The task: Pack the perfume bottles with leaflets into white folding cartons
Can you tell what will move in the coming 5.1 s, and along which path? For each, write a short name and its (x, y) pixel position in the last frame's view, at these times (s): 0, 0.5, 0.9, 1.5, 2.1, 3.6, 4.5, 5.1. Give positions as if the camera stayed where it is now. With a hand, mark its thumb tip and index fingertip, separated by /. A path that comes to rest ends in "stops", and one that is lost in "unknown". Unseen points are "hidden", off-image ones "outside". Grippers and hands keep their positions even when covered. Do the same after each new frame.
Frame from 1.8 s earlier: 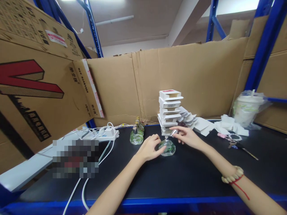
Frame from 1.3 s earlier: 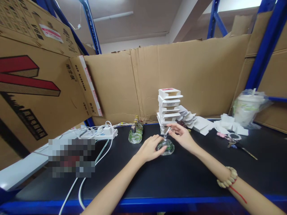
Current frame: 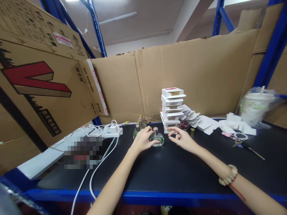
green glass perfume bottle: (157, 140) (155, 140) (157, 140) (149, 142) (140, 145) (137, 143) stops
silver perfume cap: (156, 131) (155, 132) (155, 132) (146, 132) hidden (136, 134) stops
pink glass perfume bottle: (184, 125) (184, 125) (184, 125) (184, 125) (182, 125) (185, 127) (187, 134) (186, 141)
left hand: (159, 141)/(154, 136) (153, 129)/(151, 126) (160, 135)/(158, 126) (151, 131)/(149, 127) (137, 126)/(139, 126) (158, 138)/(160, 139) (160, 140)/(162, 143) (160, 140)/(162, 144)
right hand: (169, 138)/(166, 131) (170, 139)/(166, 132) (170, 140)/(165, 134) (189, 124)/(188, 123) (182, 121)/(178, 118) (184, 126)/(186, 124) (184, 124)/(187, 131) (179, 130)/(189, 136)

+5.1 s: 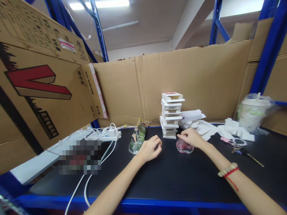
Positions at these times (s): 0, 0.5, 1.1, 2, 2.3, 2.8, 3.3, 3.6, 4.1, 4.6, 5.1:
pink glass perfume bottle: (184, 146) (177, 150) (173, 152) (171, 152) stops
gold perfume cap: hidden hidden hidden (192, 140) (190, 137) (174, 138) (170, 139) (177, 132) (177, 129) (170, 138) (170, 141)
left hand: (158, 144)/(160, 148) (163, 147)/(164, 147) (166, 150)/(166, 148) (167, 151)/(164, 149) (165, 146)/(164, 146) (168, 149)/(167, 147) (166, 149)/(167, 142) (167, 150)/(168, 145) (165, 145)/(165, 142) (168, 149)/(169, 143) (169, 151)/(169, 146)
right hand: (177, 134)/(187, 140) (168, 136)/(179, 145) (174, 128)/(179, 142) (188, 134)/(188, 132) (191, 141)/(187, 138) (171, 130)/(169, 137) (169, 138)/(167, 138) (174, 125)/(172, 134) (177, 124)/(169, 126) (168, 140)/(166, 135) (167, 142)/(164, 139)

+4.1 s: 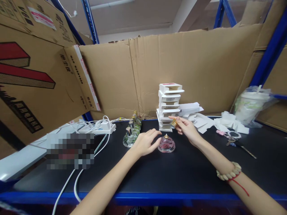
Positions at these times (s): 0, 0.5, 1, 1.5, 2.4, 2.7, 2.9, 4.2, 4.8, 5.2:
pink glass perfume bottle: (166, 145) (166, 144) (166, 145) (160, 144) hidden hidden hidden (137, 132) stops
gold perfume cap: (174, 122) (166, 132) (166, 135) (161, 134) (142, 122) hidden hidden (140, 123) stops
left hand: (161, 139)/(161, 136) (164, 143)/(165, 137) (165, 145)/(165, 140) (164, 144)/(156, 141) (142, 131)/(147, 125) (144, 131)/(149, 127) (146, 134)/(150, 134) (161, 141)/(162, 142) (157, 136)/(159, 138) (158, 134)/(161, 135)
right hand: (174, 117)/(166, 120) (165, 134)/(163, 129) (163, 136)/(160, 133) (162, 142)/(160, 137) (171, 123)/(170, 127) (190, 115)/(189, 116) (196, 116)/(199, 110) (194, 115)/(190, 110) (174, 95)/(173, 95) (177, 89)/(176, 94)

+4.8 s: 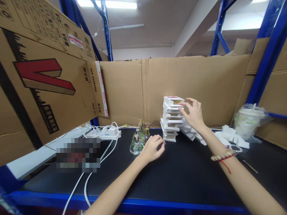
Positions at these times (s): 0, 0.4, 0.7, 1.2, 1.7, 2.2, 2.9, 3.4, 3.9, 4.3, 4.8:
white carton with pink picture: (174, 100) (175, 100) (165, 114) (153, 128) (153, 127) (154, 126) (156, 127) (158, 130) (161, 131) stops
left hand: (163, 144)/(165, 147) (164, 142)/(167, 143) (154, 129)/(164, 132) (153, 127)/(152, 131) (151, 127)/(152, 128) (154, 127)/(153, 129) (161, 132)/(158, 130) (166, 137)/(164, 133) (169, 140)/(162, 136) (165, 135)/(160, 137) (160, 137)/(158, 135)
right hand: (179, 107)/(178, 107) (182, 103)/(181, 106) (176, 126)/(170, 127) (167, 139)/(163, 138) (168, 136)/(170, 133) (170, 133)/(170, 128) (172, 133)/(173, 131) (172, 132)/(170, 128) (166, 139)/(166, 134) (166, 143)/(164, 134) (166, 139)/(166, 132)

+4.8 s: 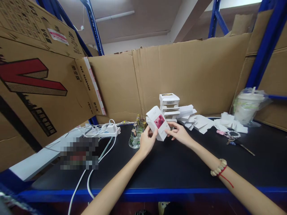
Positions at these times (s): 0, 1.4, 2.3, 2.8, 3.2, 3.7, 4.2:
folded white paper insert: (186, 110) (186, 110) (186, 110) (188, 110) (191, 110) (192, 111) (201, 102)
left hand: (157, 129)/(156, 128) (161, 139)/(156, 148) (165, 144)/(161, 152) stops
right hand: (164, 131)/(163, 124) (186, 120)/(184, 115) (189, 121)/(185, 116) (190, 118)/(188, 115) (195, 112)/(198, 109) (193, 114)/(193, 111) (201, 111)/(203, 110)

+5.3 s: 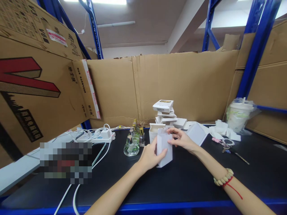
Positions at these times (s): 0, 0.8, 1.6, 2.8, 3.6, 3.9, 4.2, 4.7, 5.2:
folded white paper insert: (165, 148) (166, 149) (166, 145) (169, 132) (174, 134) (172, 138) (175, 136) (164, 143) (165, 151)
left hand: (166, 149)/(163, 139) (168, 157)/(160, 155) (166, 152)/(159, 157) (163, 145)/(156, 128) (171, 156)/(169, 140) (172, 159)/(168, 150) (170, 154)/(165, 149) (166, 151)/(156, 130) (157, 142)/(156, 131)
right hand: (167, 142)/(167, 133) (165, 139)/(164, 133) (167, 142)/(164, 137) (179, 129)/(174, 136) (171, 133)/(165, 129) (172, 137)/(164, 139) (173, 137)/(165, 136) (161, 158)/(157, 131) (163, 158)/(155, 135)

